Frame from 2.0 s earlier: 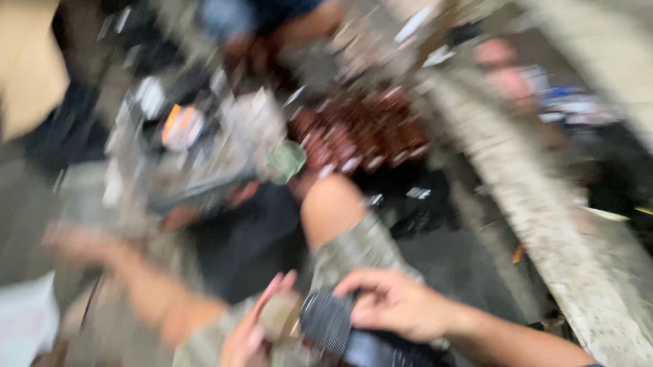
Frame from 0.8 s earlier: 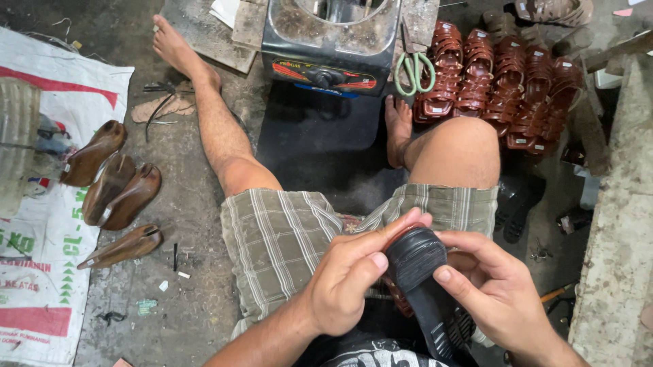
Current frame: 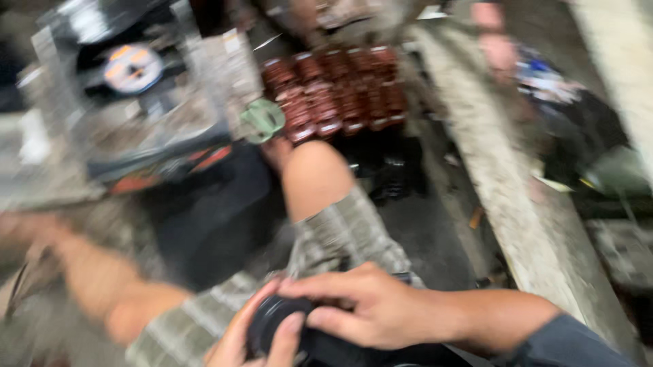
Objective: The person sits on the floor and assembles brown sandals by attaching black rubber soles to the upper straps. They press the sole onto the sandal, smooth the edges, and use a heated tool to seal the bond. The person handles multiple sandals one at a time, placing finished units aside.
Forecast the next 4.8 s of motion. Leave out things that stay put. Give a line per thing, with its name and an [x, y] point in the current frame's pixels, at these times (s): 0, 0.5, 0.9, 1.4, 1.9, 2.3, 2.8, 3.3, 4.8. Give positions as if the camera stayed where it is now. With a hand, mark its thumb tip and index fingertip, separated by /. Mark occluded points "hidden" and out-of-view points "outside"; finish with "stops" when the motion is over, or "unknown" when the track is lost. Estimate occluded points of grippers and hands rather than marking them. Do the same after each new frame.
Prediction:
brown strappy sandal with black sole: [291, 331] [291, 262] [307, 262] [293, 262] [300, 288] [297, 275] [302, 279] [299, 288] [273, 259]
right hand: [314, 320]/[285, 288] [349, 262]/[351, 239] [326, 234]/[305, 204] [310, 242]/[305, 222] [312, 259]/[315, 236] [308, 240]/[306, 213] [320, 234]/[315, 224] [320, 251]/[319, 244] [325, 250]/[316, 230]

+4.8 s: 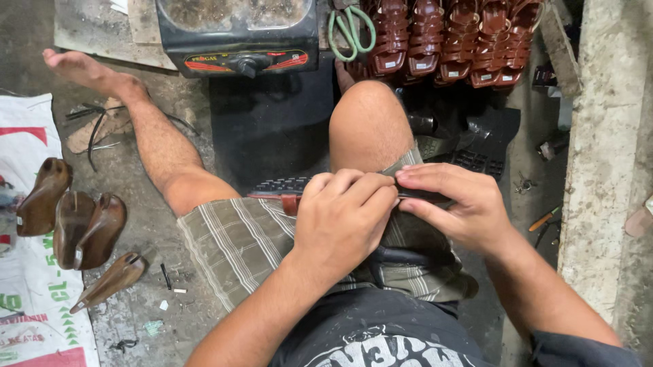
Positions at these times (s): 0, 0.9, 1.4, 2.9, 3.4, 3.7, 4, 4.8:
brown strappy sandal with black sole: [352, 192] [363, 199] [361, 191] [372, 252] [375, 237] [380, 231] [373, 224] [404, 163]
left hand: [390, 203]/[390, 191] [376, 202]/[362, 191] [375, 197]/[358, 185] [365, 288]/[340, 242] [379, 270]/[351, 237] [351, 263]/[349, 235] [335, 264]/[326, 226] [385, 198]/[358, 147]
right hand: [408, 203]/[409, 178] [431, 208]/[420, 182] [445, 195]/[429, 173] [387, 270]/[379, 223] [378, 256]/[380, 238] [377, 257]/[381, 238] [407, 245]/[397, 221] [477, 185]/[442, 133]

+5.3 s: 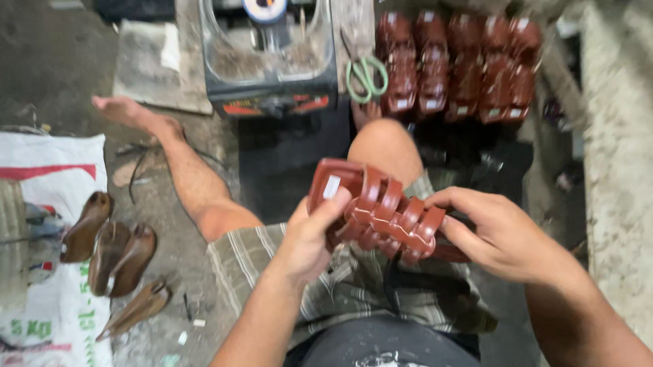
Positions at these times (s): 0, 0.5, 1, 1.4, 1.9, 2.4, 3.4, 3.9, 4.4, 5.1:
brown strappy sandal with black sole: [388, 216] [382, 223] [399, 237] [401, 241] [368, 200] [328, 255] [332, 272] [336, 285] [341, 260] [337, 262]
black hammer-shaped pressing tool: [416, 283] [416, 283] hidden hidden hidden [404, 286] [469, 249] [443, 286] [443, 295] [436, 299]
left hand: [336, 195]/[356, 180] [353, 219]/[361, 210] [365, 226]/[374, 212] [367, 233]/[373, 217] [358, 208]/[305, 168] [313, 249]/[303, 202] [342, 303]/[311, 214] [349, 306]/[329, 216] [361, 322]/[327, 197] [363, 311]/[335, 227]
right hand: [442, 219]/[427, 207] [411, 229]/[426, 222] [416, 229]/[428, 222] [429, 224]/[437, 219] [429, 228]/[435, 218] [424, 301]/[390, 273] [467, 268]/[447, 235] [406, 303]/[401, 292] [403, 317]/[396, 308] [395, 322]/[388, 312]

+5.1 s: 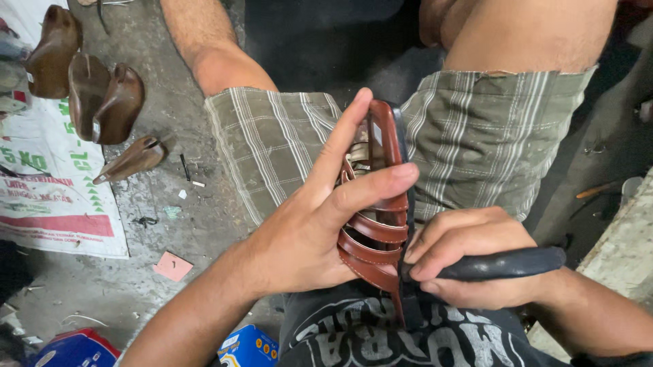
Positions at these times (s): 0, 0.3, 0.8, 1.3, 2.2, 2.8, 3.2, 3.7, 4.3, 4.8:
brown strappy sandal with black sole: [386, 214] [386, 215] [393, 217] [388, 223] [402, 243] [415, 266] [426, 244] [419, 215] [413, 225] [428, 240]
black hammer-shaped pressing tool: [482, 265] [487, 259] [493, 247] [497, 247] [521, 242] [558, 250] [580, 238] [550, 252] [572, 235] [617, 311]
left hand: [400, 273]/[402, 173] [391, 259]/[402, 152] [389, 276]/[399, 133] [396, 250]/[383, 96] [411, 239]/[413, 122] [434, 243]/[444, 141] [439, 235]/[452, 124] [430, 253]/[444, 170] [418, 213]/[436, 180] [461, 311]/[468, 161]
right hand: [430, 285]/[426, 274] [433, 272]/[431, 262] [437, 260]/[435, 251] [435, 252]/[433, 244] [454, 250]/[455, 239] [476, 259]/[476, 249] [490, 242]/[497, 230] [467, 247]/[473, 240] [482, 242]/[488, 230] [509, 297]/[516, 291]

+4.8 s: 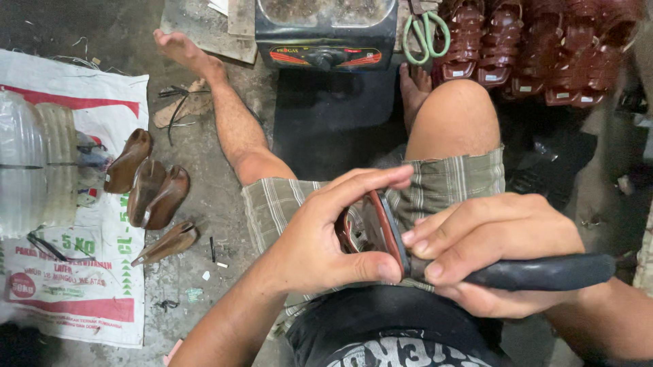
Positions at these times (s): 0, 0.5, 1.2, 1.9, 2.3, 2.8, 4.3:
brown strappy sandal with black sole: [375, 232] [356, 269] [349, 271] [346, 241] [346, 238] [346, 240] [359, 248]
black hammer-shaped pressing tool: [515, 273] [446, 286] [441, 277] [441, 293] [436, 279] [444, 277] [447, 267]
left hand: [400, 278]/[397, 179] [377, 310]/[392, 253] [382, 317]/[384, 228] [365, 283]/[332, 181] [369, 305]/[346, 191] [367, 306]/[349, 203] [375, 302]/[371, 239]
right hand: [449, 280]/[446, 268] [410, 307]/[407, 299] [412, 314]/[404, 304] [405, 320]/[403, 283] [404, 301]/[400, 291] [410, 306]/[406, 297] [416, 299]/[412, 288]

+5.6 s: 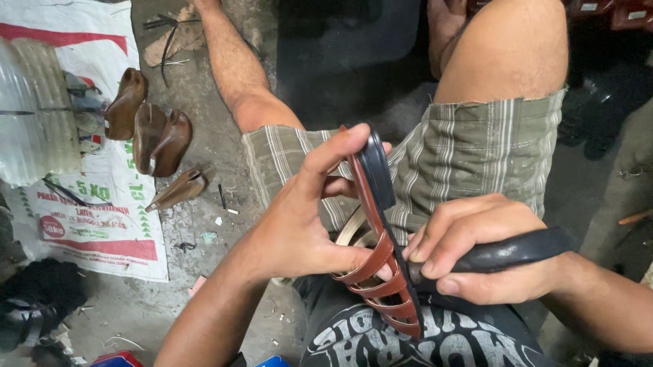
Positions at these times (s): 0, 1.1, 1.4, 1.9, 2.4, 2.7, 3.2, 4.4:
brown strappy sandal with black sole: [380, 236] [401, 259] [406, 265] [395, 235] [466, 170] [445, 181] [505, 172] [625, 128]
black hammer-shaped pressing tool: [495, 255] [501, 234] [502, 232] [473, 251] [452, 243] stops
left hand: [379, 266]/[352, 137] [388, 249]/[389, 163] [396, 249]/[403, 172] [401, 238]/[382, 119] [415, 151]/[392, 85] [414, 192]/[424, 159] [392, 150]/[399, 116] [570, 98]/[576, 84]
right hand: [445, 287]/[438, 275] [451, 269]/[447, 258] [448, 266]/[440, 253] [472, 241]/[439, 190] [571, 175]/[552, 157] [523, 170]/[510, 181] [591, 190]/[563, 194] [620, 134]/[623, 152]

